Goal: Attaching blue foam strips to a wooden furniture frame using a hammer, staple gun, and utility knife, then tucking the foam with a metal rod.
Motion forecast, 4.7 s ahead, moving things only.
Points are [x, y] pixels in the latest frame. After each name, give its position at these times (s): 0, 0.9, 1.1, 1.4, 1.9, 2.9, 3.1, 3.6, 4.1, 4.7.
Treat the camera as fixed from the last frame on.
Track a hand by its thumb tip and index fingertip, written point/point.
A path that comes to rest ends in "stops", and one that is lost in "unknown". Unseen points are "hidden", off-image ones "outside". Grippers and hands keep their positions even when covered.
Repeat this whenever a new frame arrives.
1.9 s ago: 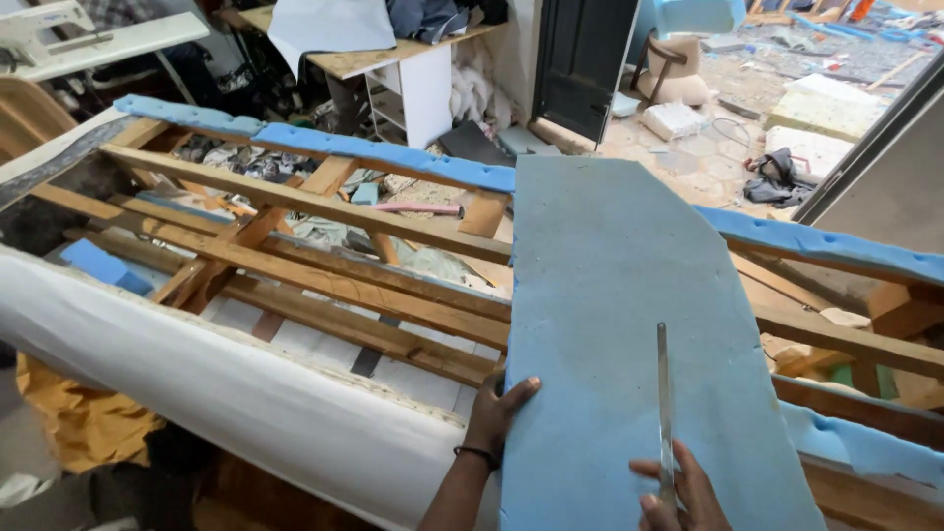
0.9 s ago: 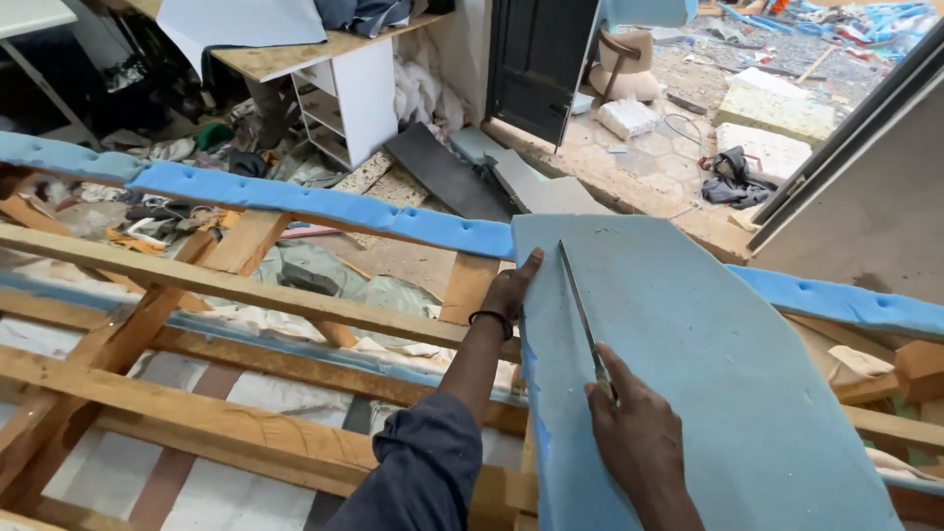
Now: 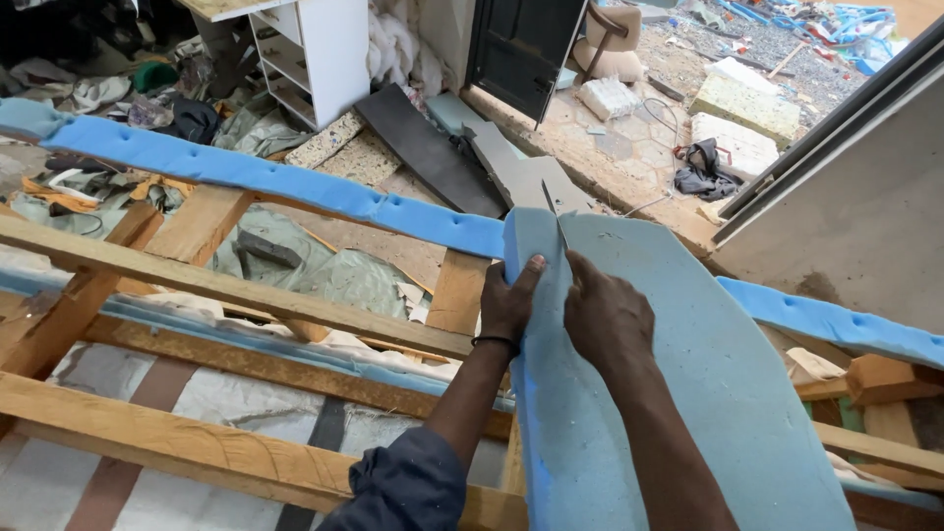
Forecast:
long thin knife: [559, 227] [586, 332] [588, 349] [609, 423] [601, 440] [639, 525] [582, 508] outside outside outside
large blue foam slab: [679, 413] [666, 444] [656, 460] [652, 467] [646, 484] [661, 481] [672, 475] [672, 503] outside [701, 497]
left hand: [549, 249]/[527, 267] [532, 249]/[508, 255] [528, 254]/[506, 256] [509, 263]/[486, 269] [508, 294]/[490, 301] [528, 371]/[495, 386] [525, 373]/[489, 389] [517, 374]/[486, 385] outside [563, 450]/[516, 432]
right hand: [580, 293]/[569, 257] [613, 352]/[590, 322] [619, 382]/[590, 343] [642, 475]/[602, 420] [647, 504]/[611, 451] outside outside/[598, 516] outside outside outside

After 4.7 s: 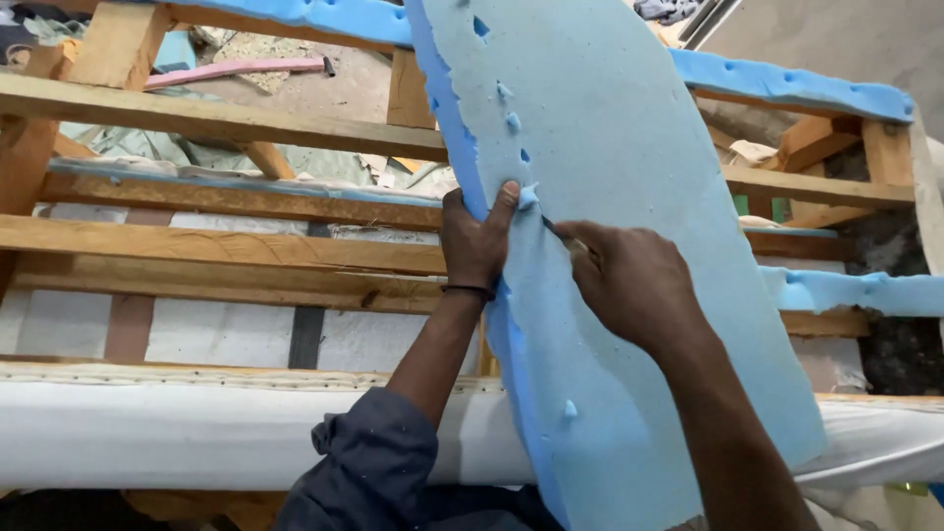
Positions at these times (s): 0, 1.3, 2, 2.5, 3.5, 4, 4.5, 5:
long thin knife: [558, 232] [605, 357] [593, 375] [595, 444] [562, 468] [561, 473] [593, 460] [627, 446]
large blue foam slab: [627, 199] [600, 214] [615, 205] [597, 208] [603, 212] [628, 228] [627, 243] [626, 247]
long blue foam strip: hidden hidden hidden hidden hidden [485, 225] [456, 238] [475, 280]
left hand: [513, 180]/[476, 194] [517, 280]/[491, 281] [522, 243]/[488, 242] [500, 244]/[468, 249] [513, 334]/[483, 324] [518, 334]/[503, 322] [462, 318]/[473, 334] [488, 407]/[476, 368]
right hand: [591, 260]/[564, 237] [653, 413]/[628, 362] [620, 423]/[605, 371] [606, 504]/[604, 433] outside/[575, 498] [576, 529]/[566, 494] unknown

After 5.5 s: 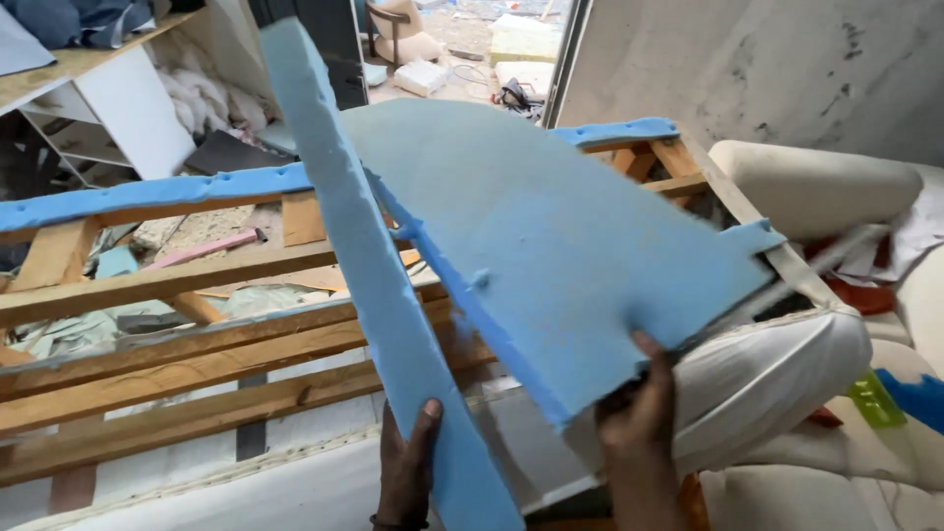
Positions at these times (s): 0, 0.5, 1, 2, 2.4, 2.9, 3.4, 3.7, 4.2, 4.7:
long thin knife: [767, 299] outside [663, 342] [307, 358] [253, 332] [312, 268] [360, 334] [363, 323] [359, 334] [347, 374]
large blue foam slab: [553, 243] outside outside hidden hidden hidden hidden hidden hidden hidden
long blue foam strip: [376, 280] [459, 251] [485, 271] [146, 324] [88, 382] [43, 390] [83, 352] [109, 342] [103, 352] [86, 351]
left hand: [428, 404]/[414, 384] [525, 407]/[491, 378] [520, 393]/[489, 374] [307, 370]/[294, 371] [241, 353]/[259, 378] [277, 365]/[265, 316] [310, 321]/[299, 287] [335, 298]/[327, 288] stops
right hand: [634, 342]/[642, 332] outside [655, 367]/[649, 378] [358, 426]/[366, 355] [309, 360]/[292, 312] [325, 301]/[329, 286] [359, 378]/[367, 367] [367, 366]/[374, 343] [358, 378]/[366, 351] [345, 405]/[356, 378]

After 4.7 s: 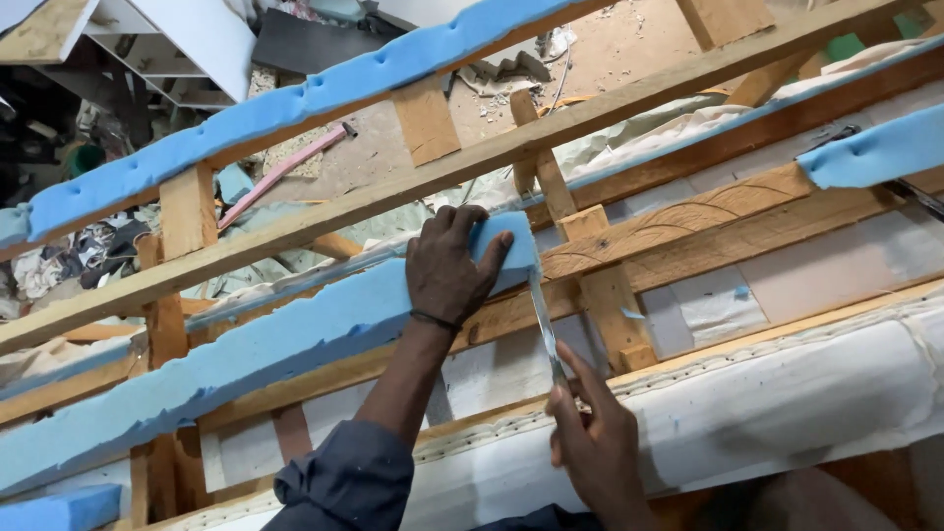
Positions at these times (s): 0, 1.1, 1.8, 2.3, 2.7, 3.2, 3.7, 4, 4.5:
long thin knife: [547, 336] [508, 344] [517, 356] [548, 296] [539, 359] [525, 360] [510, 368] [479, 299] [461, 340]
long blue foam strip: [265, 342] [274, 352] [267, 359] [314, 334] [317, 338] [313, 337] [316, 331] stops
left hand: [509, 234]/[482, 217] [511, 233]/[475, 222] [435, 325]/[404, 245] [502, 294]/[471, 234] [499, 283]/[469, 233] [495, 272]/[464, 231] stops
right hand: [558, 379]/[556, 337] [512, 378]/[512, 338] [532, 411]/[533, 367] [551, 335]/[555, 298] [546, 397]/[551, 354] [536, 410]/[540, 370] [514, 406]/[518, 364] [484, 338]/[484, 304] [462, 365]/[460, 330]

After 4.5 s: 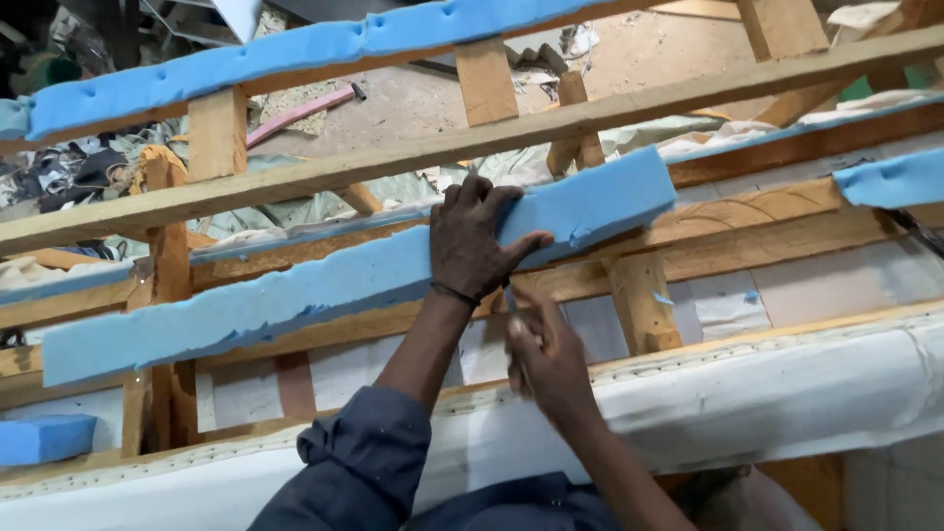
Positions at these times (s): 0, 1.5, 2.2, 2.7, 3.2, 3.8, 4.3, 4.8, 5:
long thin knife: [510, 298] [512, 262] [498, 340] [544, 289] [518, 309] [499, 292] [482, 265] [457, 270] [472, 345]
long blue foam strip: [364, 268] [415, 257] [414, 261] [470, 234] [482, 235] [492, 228] [474, 225] stops
left hand: [553, 235]/[518, 194] [511, 252]/[488, 210] [524, 245]/[492, 206] [525, 212]/[498, 194] [524, 209]/[494, 194] [500, 212]/[481, 190] [459, 225]/[437, 209] [461, 229]/[432, 215] [462, 227]/[433, 217]
right hand: [513, 321]/[508, 289] [516, 286]/[501, 290] [505, 375]/[492, 382] [552, 325]/[536, 337] [523, 339]/[505, 345] [505, 324]/[490, 327] [484, 293]/[477, 298] [460, 294]/[453, 302] [476, 371]/[468, 381]

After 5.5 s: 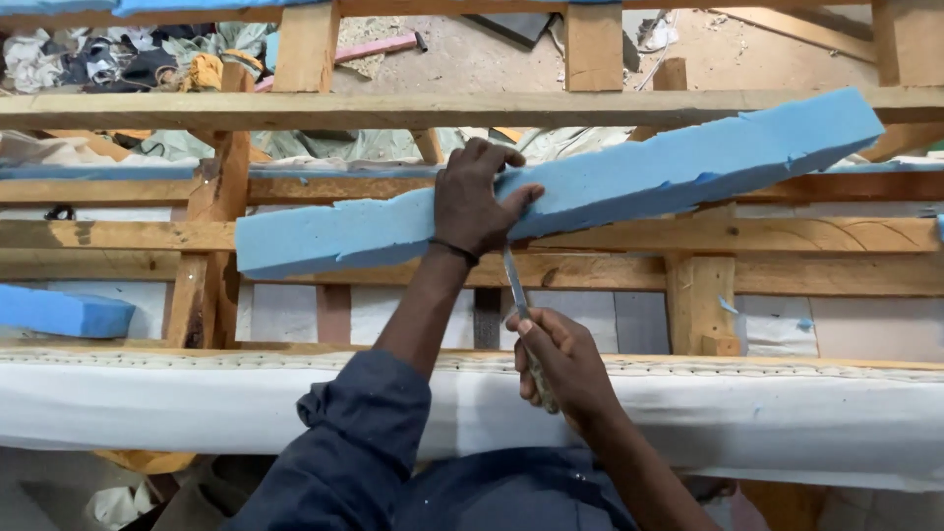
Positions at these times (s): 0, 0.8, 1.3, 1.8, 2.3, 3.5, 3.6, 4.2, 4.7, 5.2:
long thin knife: [518, 292] [480, 275] [458, 277] [460, 307] [460, 310] [430, 310] [431, 305] [422, 278] stops
long blue foam strip: [561, 196] [549, 201] [552, 202] [555, 194] [579, 196] [526, 196] stops
left hand: [539, 193]/[513, 169] [487, 203]/[457, 195] [488, 201]/[458, 194] [463, 194]/[444, 170] [421, 220]/[377, 216] [426, 210]/[397, 199] stops
right hand: [524, 326]/[506, 328] [478, 311]/[474, 325] [455, 297]/[449, 311] [470, 343]/[463, 356] [478, 356]/[459, 354] [416, 359]/[408, 352] [417, 358]/[411, 351] [409, 321]/[401, 321] stops

